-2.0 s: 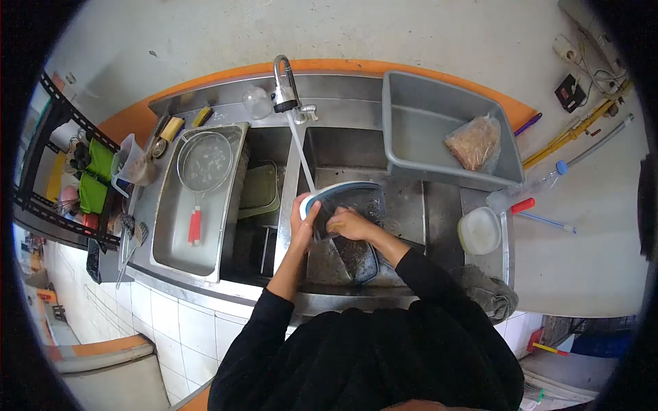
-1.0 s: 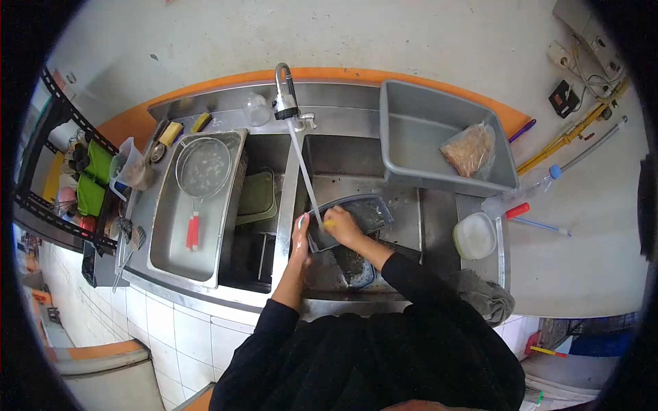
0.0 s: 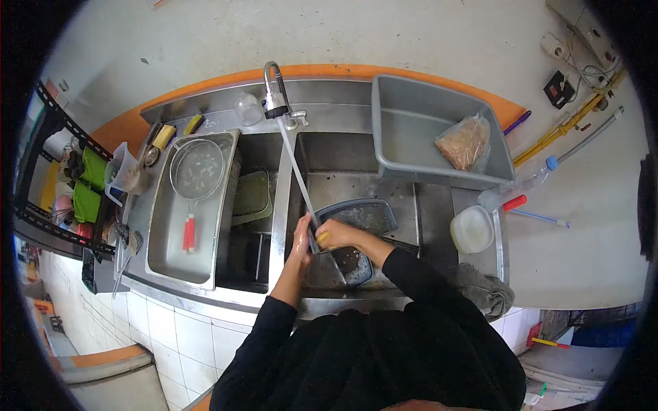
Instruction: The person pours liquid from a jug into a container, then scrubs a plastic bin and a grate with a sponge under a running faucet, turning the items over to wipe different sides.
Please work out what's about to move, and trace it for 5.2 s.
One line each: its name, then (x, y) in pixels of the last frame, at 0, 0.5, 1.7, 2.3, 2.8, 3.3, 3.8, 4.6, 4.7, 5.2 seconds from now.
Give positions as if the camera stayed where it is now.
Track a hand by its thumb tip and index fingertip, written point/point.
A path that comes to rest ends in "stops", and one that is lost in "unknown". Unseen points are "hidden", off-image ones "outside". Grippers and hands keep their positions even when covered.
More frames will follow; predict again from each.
gray plastic bin with white and blue front: (354, 220) (345, 217) (327, 215) (341, 229) (339, 237) (332, 237) stops
yellow sponge: (323, 237) (322, 221) (351, 221) (357, 207) (364, 192) (324, 210) (325, 209) (324, 218) (324, 218) (327, 223)
left hand: (305, 212)/(315, 212) (315, 219)/(310, 212) (316, 222)/(305, 206) (311, 230)/(314, 233) (306, 211)/(317, 212) (315, 220)/(314, 218) (316, 220)/(316, 217) (315, 223)/(313, 219) stops
right hand: (322, 243)/(318, 238) (317, 218)/(323, 220) (349, 206)/(348, 217) (355, 230)/(360, 232) (360, 196)/(368, 193) (320, 221)/(324, 201) (327, 215)/(323, 195) (328, 222)/(324, 201) (328, 223)/(324, 201) (329, 230)/(330, 213)

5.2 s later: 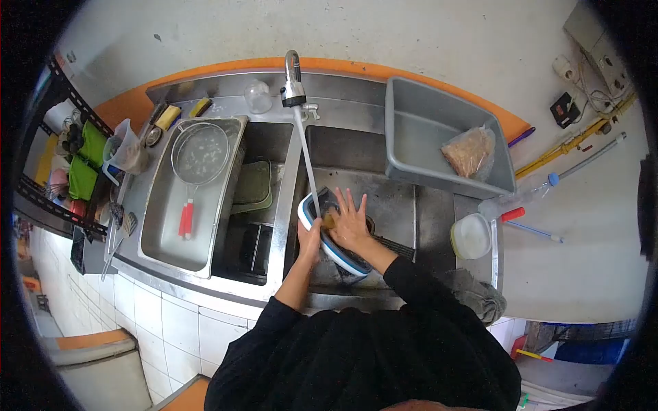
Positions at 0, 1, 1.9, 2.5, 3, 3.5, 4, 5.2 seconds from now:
yellow sponge: (331, 219) (334, 219) (328, 212) (330, 210) (329, 212) (327, 222) (325, 232) hidden
left hand: (320, 219)/(314, 212) (311, 215)/(316, 215) (316, 215)/(325, 214) (311, 208)/(321, 210) (315, 207)/(318, 209) (316, 208)/(321, 210) (310, 202)/(314, 204) (326, 194)/(313, 202)
right hand: (333, 226)/(335, 209) (334, 225)/(337, 210) (325, 216)/(324, 203) (328, 220)/(329, 201) (334, 219)/(337, 209) (323, 221)/(322, 215) (326, 233)/(320, 226) (350, 241)/(345, 234)

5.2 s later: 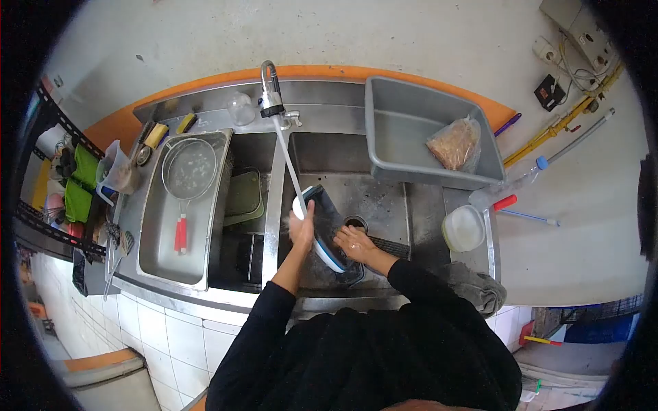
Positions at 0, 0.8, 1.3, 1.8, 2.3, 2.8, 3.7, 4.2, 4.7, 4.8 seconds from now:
yellow sponge: hidden (331, 242) (338, 243) (345, 233) (352, 223) (336, 223) (341, 223) (337, 221) (335, 239) (339, 240)
left hand: (313, 199)/(302, 208) (300, 199)/(297, 200) (300, 199)/(298, 196) (303, 198)/(296, 203) (309, 202)/(296, 211) (305, 198)/(289, 205) (301, 201)/(292, 205) (298, 196)/(288, 200) (307, 199)/(289, 203) (307, 198)/(289, 204)
right hand: (342, 243)/(336, 237) (328, 232)/(327, 234) (338, 242)/(336, 237) (345, 238)/(337, 223) (351, 231)/(354, 222) (338, 235)/(332, 227) (346, 226)/(341, 218) (346, 227)/(341, 217) (342, 245)/(338, 233) (345, 246)/(343, 234)

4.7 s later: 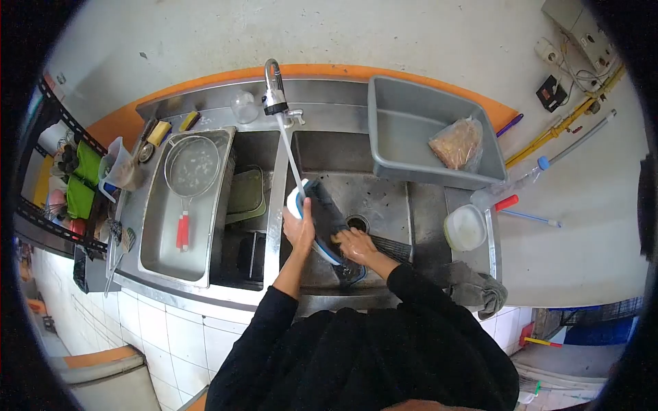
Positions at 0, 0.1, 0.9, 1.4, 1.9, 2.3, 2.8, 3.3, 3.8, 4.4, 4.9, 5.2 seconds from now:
gray plastic bin with white and blue front: (322, 220) (323, 218) (356, 225) (365, 193) (365, 193) (370, 203) (379, 204) (373, 201) (370, 194) (372, 194) (356, 192) (349, 195)
yellow sponge: (337, 237) (341, 239) (387, 221) (464, 218) (464, 217) (396, 219) (387, 229) (381, 225) (379, 215) (374, 216) (374, 211) (380, 213)
left hand: (310, 196)/(292, 201) (310, 196)/(292, 201) (354, 203)/(332, 203) (347, 169)/(338, 163) (329, 158)/(334, 157) (363, 168)/(348, 170) (378, 185)/(358, 180) (373, 187)/(351, 182) (368, 187)/(349, 176) (367, 189)/(348, 176) (329, 169)/(321, 163) (323, 176)/(318, 170)
right hand: (344, 243)/(340, 232) (347, 244)/(345, 232) (396, 213)/(390, 214) (461, 217)/(466, 209) (460, 213)/(463, 206) (390, 230)/(389, 222) (381, 231)/(386, 226) (378, 228)/(381, 222) (374, 223)/(377, 214) (366, 225)/(373, 221) (373, 212)/(377, 197) (373, 221)/(381, 205)

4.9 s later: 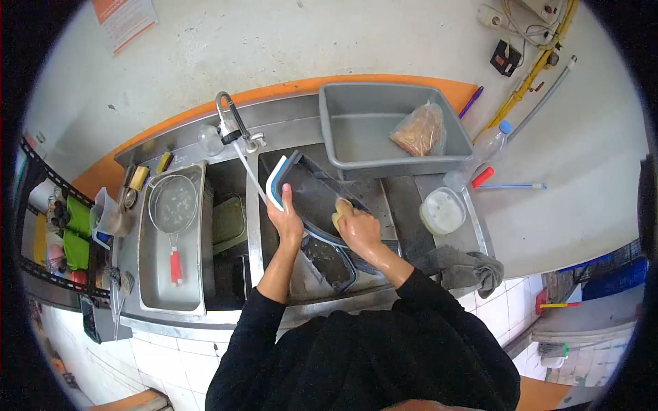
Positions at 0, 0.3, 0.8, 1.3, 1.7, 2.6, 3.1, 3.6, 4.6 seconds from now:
gray plastic bin with white and blue front: (317, 199) (313, 204) (321, 211) (341, 215) (342, 218) (323, 232) (322, 231) (326, 230) (331, 227)
yellow sponge: (341, 214) (349, 215) (334, 241) (307, 199) (322, 192) (315, 222) (315, 216) (322, 215) (326, 217)
left hand: (286, 183)/(280, 179) (283, 190)/(280, 186) (275, 187)/(291, 181) (288, 193)/(311, 189) (292, 192)/(308, 188) (298, 211)/(299, 206) (300, 211)/(298, 203) (307, 216)/(305, 206) (304, 220)/(305, 202)
right hand: (340, 215)/(341, 200) (344, 223)/(350, 207) (340, 239)/(348, 240) (305, 204)/(305, 190) (314, 207)/(318, 182) (317, 203)/(313, 199) (320, 199)/(314, 197) (328, 195)/(324, 194) (335, 193)/(326, 190)

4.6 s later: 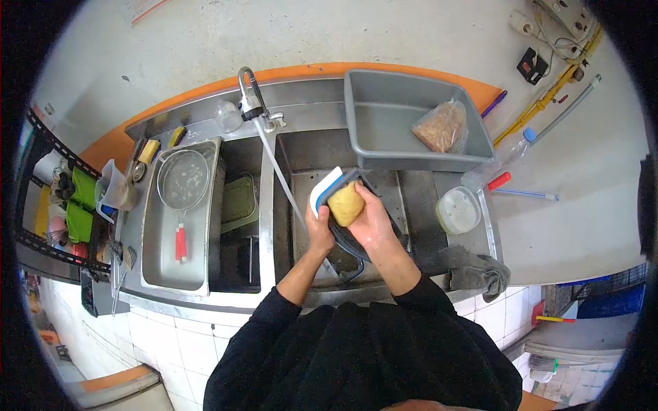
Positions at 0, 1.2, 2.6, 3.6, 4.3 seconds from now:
gray plastic bin with white and blue front: (351, 216) (340, 223) (335, 232) (339, 209) (311, 207)
yellow sponge: (345, 204) hidden (336, 202) (389, 194) hidden
left hand: (324, 205)/(325, 187) (341, 232)/(323, 212) (331, 249)/(316, 221) (289, 179)/(310, 180) (266, 186)/(283, 181)
right hand: (358, 181)/(348, 177) (352, 195)/(348, 193) (344, 192)/(333, 197) (387, 176)/(388, 184) (336, 233)/(333, 231)

